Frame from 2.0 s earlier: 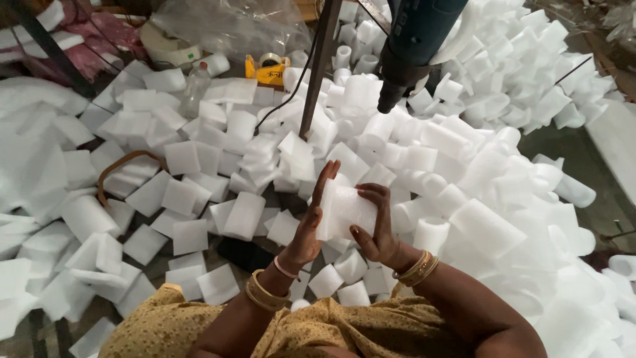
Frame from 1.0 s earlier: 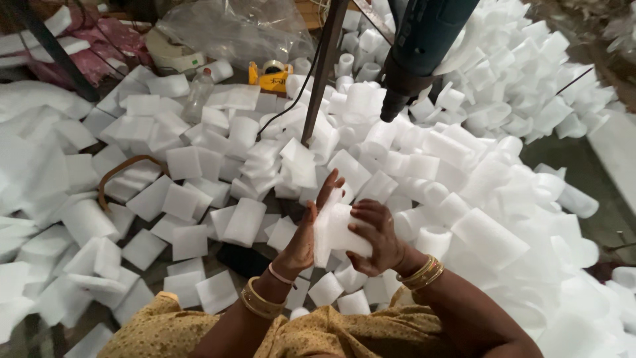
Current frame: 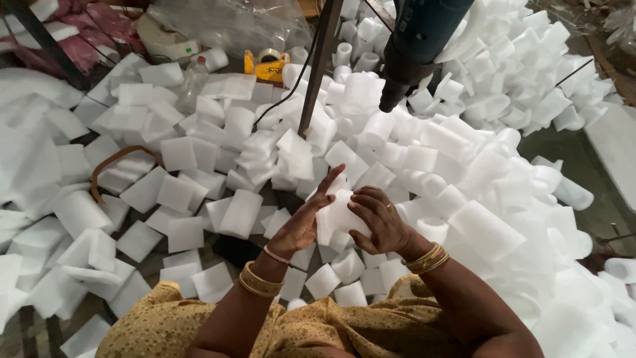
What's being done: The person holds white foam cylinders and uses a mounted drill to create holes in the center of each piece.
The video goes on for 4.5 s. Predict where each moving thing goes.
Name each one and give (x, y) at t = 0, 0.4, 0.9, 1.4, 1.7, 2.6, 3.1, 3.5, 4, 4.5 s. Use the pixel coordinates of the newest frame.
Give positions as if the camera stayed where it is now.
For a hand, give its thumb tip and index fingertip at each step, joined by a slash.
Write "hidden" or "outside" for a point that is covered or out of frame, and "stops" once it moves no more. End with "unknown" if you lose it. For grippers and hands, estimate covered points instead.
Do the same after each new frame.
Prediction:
white foam tube with square base: (337, 218) (341, 196) (342, 202) (363, 240) hidden hidden hidden hidden hidden hidden
white foam square: hidden hidden hidden hidden hidden (327, 235) (313, 227) (300, 225) (286, 227) (278, 213)
left hand: (327, 200)/(343, 168) (324, 206)/(332, 159) (318, 217)/(331, 164) (284, 191)/(287, 188) (266, 215)/(267, 213) (310, 254)/(304, 247) (297, 216)/(307, 220) (287, 210)/(299, 206) (272, 207)/(282, 207) (258, 188)/(280, 175)
right hand: (353, 228)/(354, 198) (357, 218)/(353, 180) (373, 211)/(352, 185) (380, 203)/(378, 204) (443, 144)/(445, 143) (331, 241)/(343, 219) (325, 226)/(323, 225) (318, 233)/(322, 232) (316, 236)/(332, 231) (294, 215)/(307, 162)

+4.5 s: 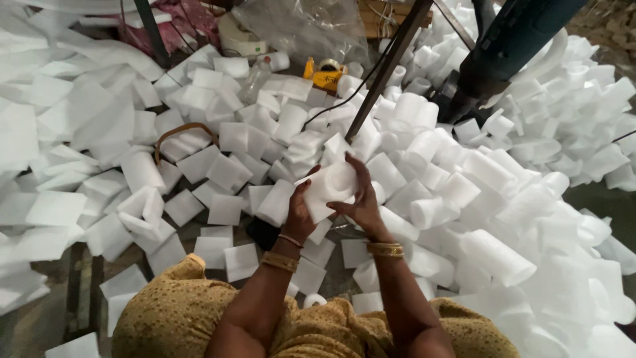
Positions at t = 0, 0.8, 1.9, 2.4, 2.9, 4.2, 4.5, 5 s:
white foam square: (312, 202) (327, 197) (391, 192) (401, 158) (395, 149) (378, 207) (363, 217) (359, 217)
white foam tube: (335, 186) (356, 185) (420, 182) (432, 146) (425, 138) (401, 221) (391, 217) (386, 221)
left hand: (300, 174)/(321, 168) (319, 181)/(343, 163) (381, 168)/(413, 167) (390, 139)/(413, 133) (387, 129)/(407, 123) (365, 204)/(381, 164) (357, 189)/(369, 155) (352, 190)/(366, 161)
right hand: (328, 206)/(350, 159) (349, 197)/(394, 159) (413, 194)/(435, 159) (429, 150)/(455, 125) (420, 142)/(446, 116) (394, 236)/(420, 199) (396, 219)/(404, 193) (390, 226)/(397, 194)

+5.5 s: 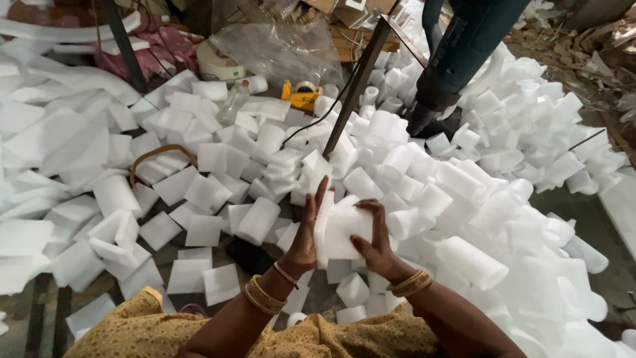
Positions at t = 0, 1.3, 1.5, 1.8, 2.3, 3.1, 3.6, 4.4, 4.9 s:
white foam square: (324, 229) (388, 152) (386, 168) (364, 199) (333, 215) (331, 224) (327, 212) (340, 207) (364, 192)
white foam tube: (348, 232) (408, 157) (405, 170) (385, 205) (355, 223) (346, 235) (349, 223) (361, 218) (385, 199)
left hand: (306, 196)/(326, 176) (379, 128)/(383, 125) (380, 141)/(383, 135) (363, 177)/(367, 157) (322, 186)/(347, 173) (327, 192)/(355, 191) (329, 207)/(348, 172) (336, 210)/(352, 169) (364, 187)/(369, 153)
right hand: (353, 238)/(360, 202) (430, 147)/(421, 141) (425, 158)/(419, 150) (400, 201)/(403, 179) (362, 238)/(372, 203) (349, 263)/(341, 245) (372, 229)/(373, 194) (370, 219)/(369, 191) (388, 202)/(394, 177)

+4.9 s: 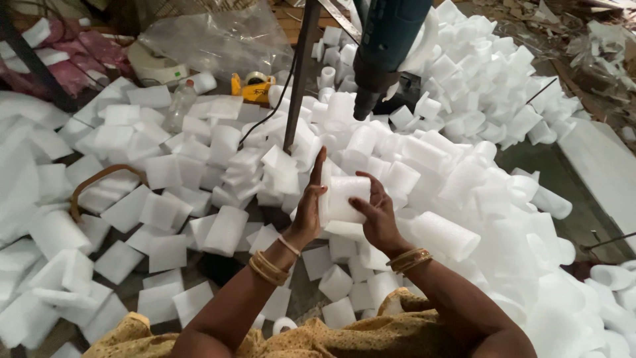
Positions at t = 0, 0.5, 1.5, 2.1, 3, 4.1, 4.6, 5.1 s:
white foam square: (325, 195) (343, 146) (303, 222) (295, 297) hidden hidden hidden hidden
white foam tube: (349, 198) (363, 150) (330, 225) (313, 287) hidden hidden hidden hidden
white foam square: hidden hidden hidden hidden hidden (319, 251) (296, 225) (301, 219)
white foam tube: hidden hidden hidden hidden hidden (345, 238) (320, 211) (327, 204)
left hand: (323, 190)/(324, 151) (335, 127)/(335, 102) (298, 209)/(306, 170) (282, 235)/(299, 234) (274, 244)/(256, 227) (317, 248)/(320, 241) (288, 215)/(312, 203) (293, 204)/(323, 198)
right hand: (352, 201)/(356, 173) (375, 142)/(370, 137) (332, 232)/(346, 189) (324, 264)/(324, 263) (326, 297)/(324, 283) (339, 255)/(349, 223) (312, 242)/(322, 179) (318, 218)/(340, 177)

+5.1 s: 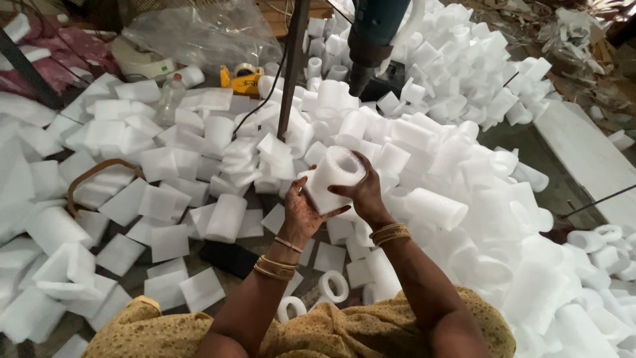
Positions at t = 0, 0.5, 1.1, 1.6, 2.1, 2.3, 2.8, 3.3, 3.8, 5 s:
white foam square: (312, 192) (324, 154) (323, 125) (318, 136) (310, 180) (315, 188) (326, 207) (317, 218) (310, 224) (311, 213)
white foam tube: (336, 177) (348, 141) (343, 109) (340, 124) (333, 174) (340, 195) (350, 213) (341, 222) (334, 221) (334, 216)
left hand: (305, 178)/(330, 173) (307, 135)/(336, 135) (298, 107)/(335, 103) (294, 119)/(325, 114) (286, 159)/(302, 139) (299, 183)/(311, 153) (319, 205)/(327, 170) (310, 195)/(324, 168) (300, 199)/(311, 169) (310, 193)/(326, 172)
right hand: (329, 189)/(346, 151) (340, 149)/(359, 120) (336, 116)/(354, 84) (333, 132)/(352, 100) (336, 203)/(342, 144) (340, 225)/(349, 168) (351, 237)/(359, 192) (341, 239)/(347, 200) (339, 218)/(339, 197) (334, 244)/(330, 220)

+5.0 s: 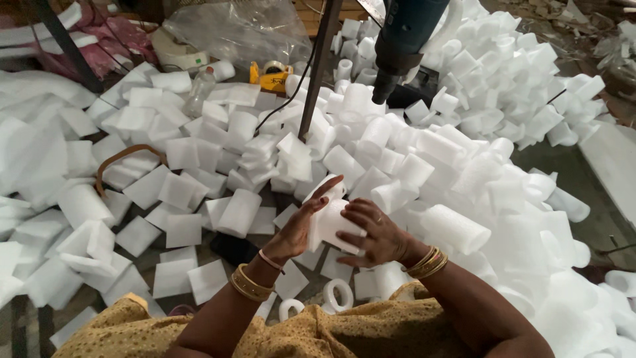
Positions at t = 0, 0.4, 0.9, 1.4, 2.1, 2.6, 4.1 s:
white foam square: (319, 219) (324, 205) (333, 195) (355, 131) (308, 207) hidden hidden
white foam tube: (343, 225) (343, 218) (355, 206) (377, 136) (329, 210) hidden hidden
white foam square: (290, 280) (290, 280) (290, 280) (290, 280) (290, 280) (290, 280) (299, 221)
left hand: (319, 198)/(339, 176) (327, 206)/(332, 168) (331, 184)/(340, 164) (353, 99)/(363, 110) (299, 181)/(314, 174) (240, 227)/(244, 230) (289, 211)/(295, 205)
right hand: (341, 255)/(338, 229) (362, 217)/(350, 191) (363, 200)/(358, 180) (382, 141)/(381, 123) (345, 204)/(338, 193) (508, 141)/(501, 132) (338, 196)/(339, 179)

